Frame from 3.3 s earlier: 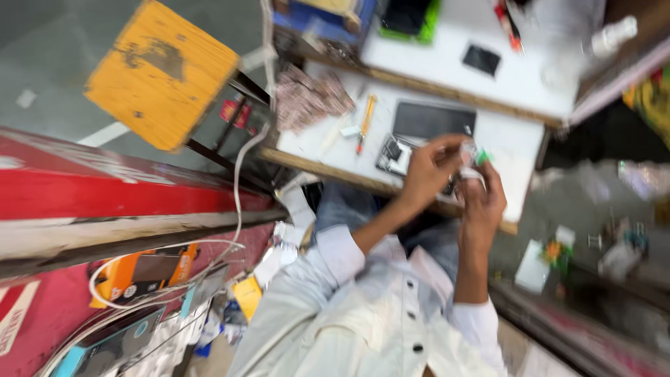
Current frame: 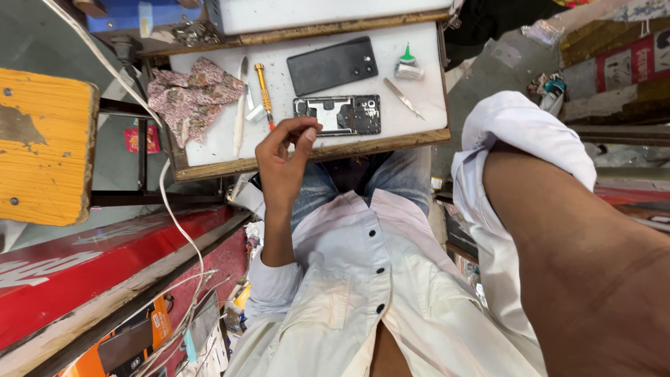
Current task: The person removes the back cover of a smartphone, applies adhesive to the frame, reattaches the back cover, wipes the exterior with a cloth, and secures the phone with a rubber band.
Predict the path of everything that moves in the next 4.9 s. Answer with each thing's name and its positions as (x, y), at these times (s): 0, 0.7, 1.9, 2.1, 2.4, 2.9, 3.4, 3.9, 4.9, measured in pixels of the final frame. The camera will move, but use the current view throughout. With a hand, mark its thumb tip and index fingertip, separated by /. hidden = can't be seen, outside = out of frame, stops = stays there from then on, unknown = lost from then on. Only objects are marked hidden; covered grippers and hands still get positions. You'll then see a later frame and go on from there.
dark maroon phone back cover: (332, 66) (333, 61) (373, 164) (355, 129) (338, 106) (341, 102) (342, 98) (370, 129) (359, 164)
pink floral cloth: (193, 97) (193, 97) (193, 97) (193, 97) (193, 97) (193, 97) (193, 97) (183, 93) (334, 126)
left hand: (312, 130)/(313, 119) (316, 88)/(311, 53) (363, 199)/(368, 166) (341, 166)/(347, 133) (318, 143)/(324, 107) (323, 144)/(330, 106) (329, 143)/(331, 106) (242, 107)/(239, 90) (348, 144)/(352, 125)
right hand: (611, 107)/(664, 125) (559, 165)/(583, 197) (391, 163)/(387, 156) (398, 145)/(394, 139) (405, 126)/(405, 126) (421, 114)/(411, 108) (402, 114)/(409, 93) (399, 108)/(378, 87) (379, 156)/(366, 131)

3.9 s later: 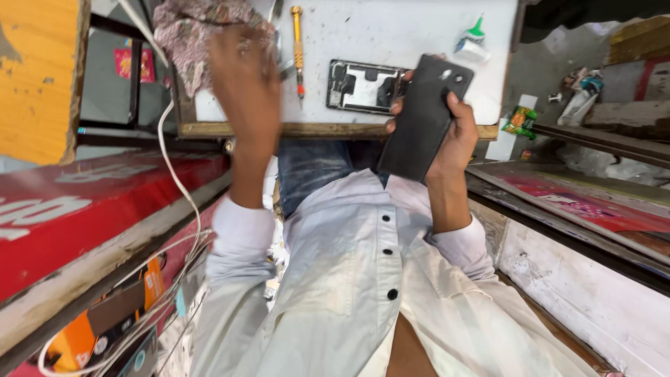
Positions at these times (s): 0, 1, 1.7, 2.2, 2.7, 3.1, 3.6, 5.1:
dark maroon phone back cover: (425, 118) (401, 161) (392, 147) (410, 167) (467, 149) (464, 148) (466, 148) (386, 77)
pink floral cloth: (204, 34) (389, 112) (364, 121) (393, 155) (346, 132) (341, 116) (327, 112) (210, 43)
left hand: (269, 60)/(269, 40) (396, 132)/(409, 111) (381, 143)/(399, 122) (386, 158)/(395, 142) (402, 96)/(408, 81) (398, 103)/(404, 81) (372, 95)/(388, 69) (343, 104)/(359, 66)
right hand: (454, 94)/(432, 63) (420, 146)/(409, 114) (442, 136)/(405, 96) (433, 156)/(420, 142) (498, 144)/(484, 135) (495, 143)/(481, 131) (500, 142)/(484, 132) (460, 106)/(457, 101)

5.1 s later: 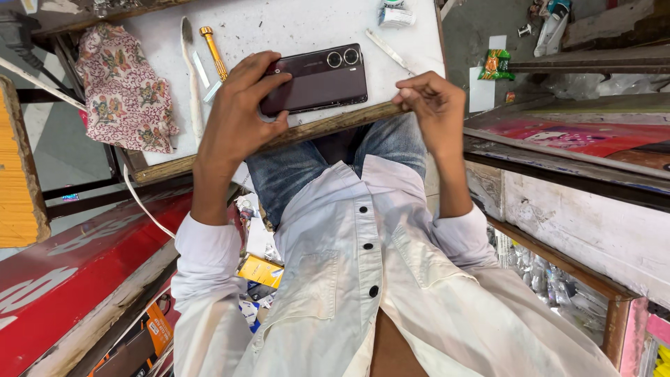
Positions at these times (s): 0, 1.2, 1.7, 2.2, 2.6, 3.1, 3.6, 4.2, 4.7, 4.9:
dark maroon phone back cover: (314, 81) (317, 83) (321, 83) (323, 87) (312, 93) (349, 126) (358, 174) (365, 162) (336, 138) (348, 149)
smartphone body: (315, 85) (315, 85) (315, 85) (322, 88) (311, 93) (347, 124) (356, 172) (363, 161) (334, 138) (346, 148)
left hand: (285, 116)/(287, 75) (289, 120)/(292, 81) (296, 120)/(298, 79) (289, 106)/(283, 58) (277, 97)/(261, 79) (296, 130)/(285, 117) (339, 185)/(320, 166) (355, 174)/(332, 145) (335, 141)/(323, 129) (363, 150)/(352, 126)
right hand: (405, 85)/(401, 81) (361, 96)/(360, 78) (360, 92)/(367, 80) (349, 93)/(374, 63) (347, 81)/(352, 61) (405, 117)/(421, 100) (406, 165)/(416, 142) (414, 148)/(441, 133) (398, 141)/(381, 97) (381, 140)/(380, 120)

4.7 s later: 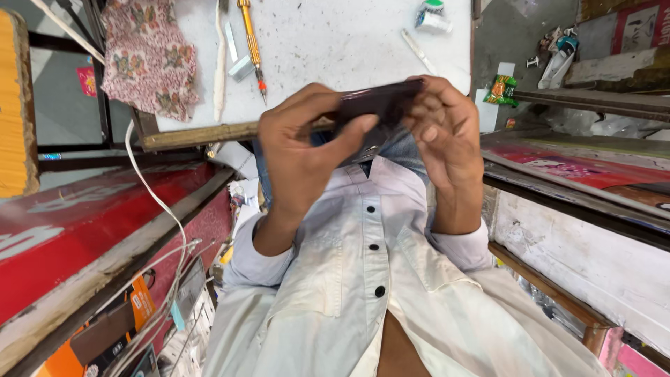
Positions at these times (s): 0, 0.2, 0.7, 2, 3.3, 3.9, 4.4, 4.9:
dark maroon phone back cover: (372, 113) (383, 125) (412, 107) (392, 85) (357, 37) stops
smartphone body: (372, 111) (383, 123) (412, 104) (392, 85) (357, 37) stops
pink floral cloth: (150, 60) (150, 60) (150, 60) (150, 60) (158, 46) (346, 97) (337, 108) (325, 79)
left hand: (366, 119)/(355, 105) (394, 131)/(387, 105) (362, 136)/(355, 116) (372, 120)/(365, 118) (153, 54)/(127, 51) (339, 126)/(323, 111) (349, 107)/(340, 90) (332, 89)/(323, 55)
right hand: (426, 129)/(413, 84) (408, 126)/(408, 107) (454, 105)/(465, 77) (390, 103)/(386, 80) (368, 51)/outside (370, 84)/(369, 62) unknown

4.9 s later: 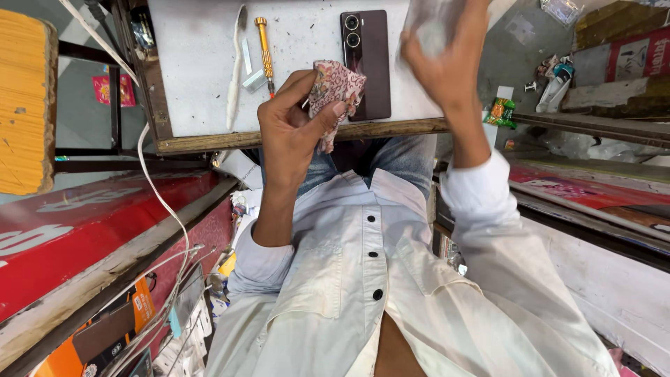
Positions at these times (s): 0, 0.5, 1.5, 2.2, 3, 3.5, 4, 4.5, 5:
dark maroon phone back cover: (366, 65) (366, 65) (366, 65) (366, 65) (363, 71) (364, 68) (366, 75) (367, 78) (352, 62)
smartphone body: (366, 65) (366, 65) (366, 65) (366, 65) (363, 71) (364, 68) (366, 75) (367, 78) (352, 62)
pink floral cloth: (335, 96) (323, 102) (314, 100) (356, 124) (297, 79) (293, 84) (290, 88) (304, 140) (294, 119)
clear spray bottle: (431, 25) (367, 118) hidden hidden hidden hidden hidden hidden hidden
left hand: (341, 106)/(334, 74) (338, 110)/(327, 75) (324, 100)/(307, 69) (347, 120)/(343, 123) (334, 24)/(333, 22) (339, 44)/(335, 39) (335, 37)/(335, 39) (344, 157)/(358, 143) (297, 102)/(297, 96)
right hand: (411, 35)/outside (354, 122)/(352, 70) (433, 6)/outside (373, 115)/(362, 97) (364, 97)/(353, 51) (364, 101)/(354, 53) (364, 104)/(356, 53) (362, 98)/(356, 54) (353, 106)/(347, 61)

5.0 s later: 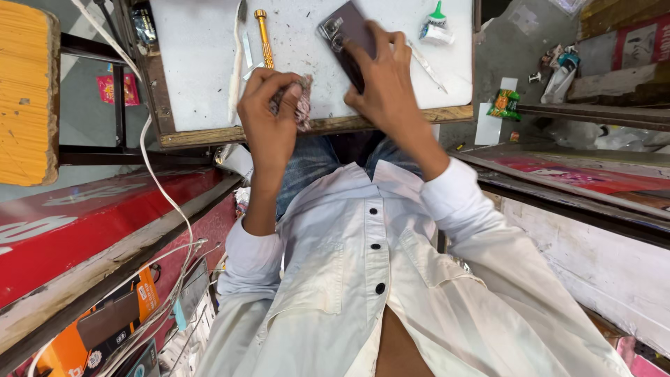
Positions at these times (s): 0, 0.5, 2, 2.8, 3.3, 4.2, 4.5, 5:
dark maroon phone back cover: (354, 47) (360, 61) (347, 58) (354, 50) (353, 51) (354, 53) (381, 56) (387, 61)
smartphone body: (354, 47) (360, 61) (347, 58) (354, 50) (353, 51) (354, 53) (381, 56) (387, 61)
pink floral cloth: (297, 102) (274, 98) (298, 96) (278, 47) (272, 42) (307, 127) (306, 93) (293, 56)
left hand: (299, 88)/(299, 82) (312, 52)/(315, 47) (296, 81)/(292, 77) (334, 17)/(325, 17) (333, 13)/(330, 12) (306, 114)/(307, 105) (300, 73)/(297, 66) (347, 24)/(346, 12)
right hand: (356, 94)/(348, 47) (368, 104)/(334, 74) (343, 36)/(326, 35) (344, 96)/(357, 38) (339, 98)/(358, 38) (322, 77)/(342, 31) (374, 95)/(342, 61) (380, 98)/(349, 72)

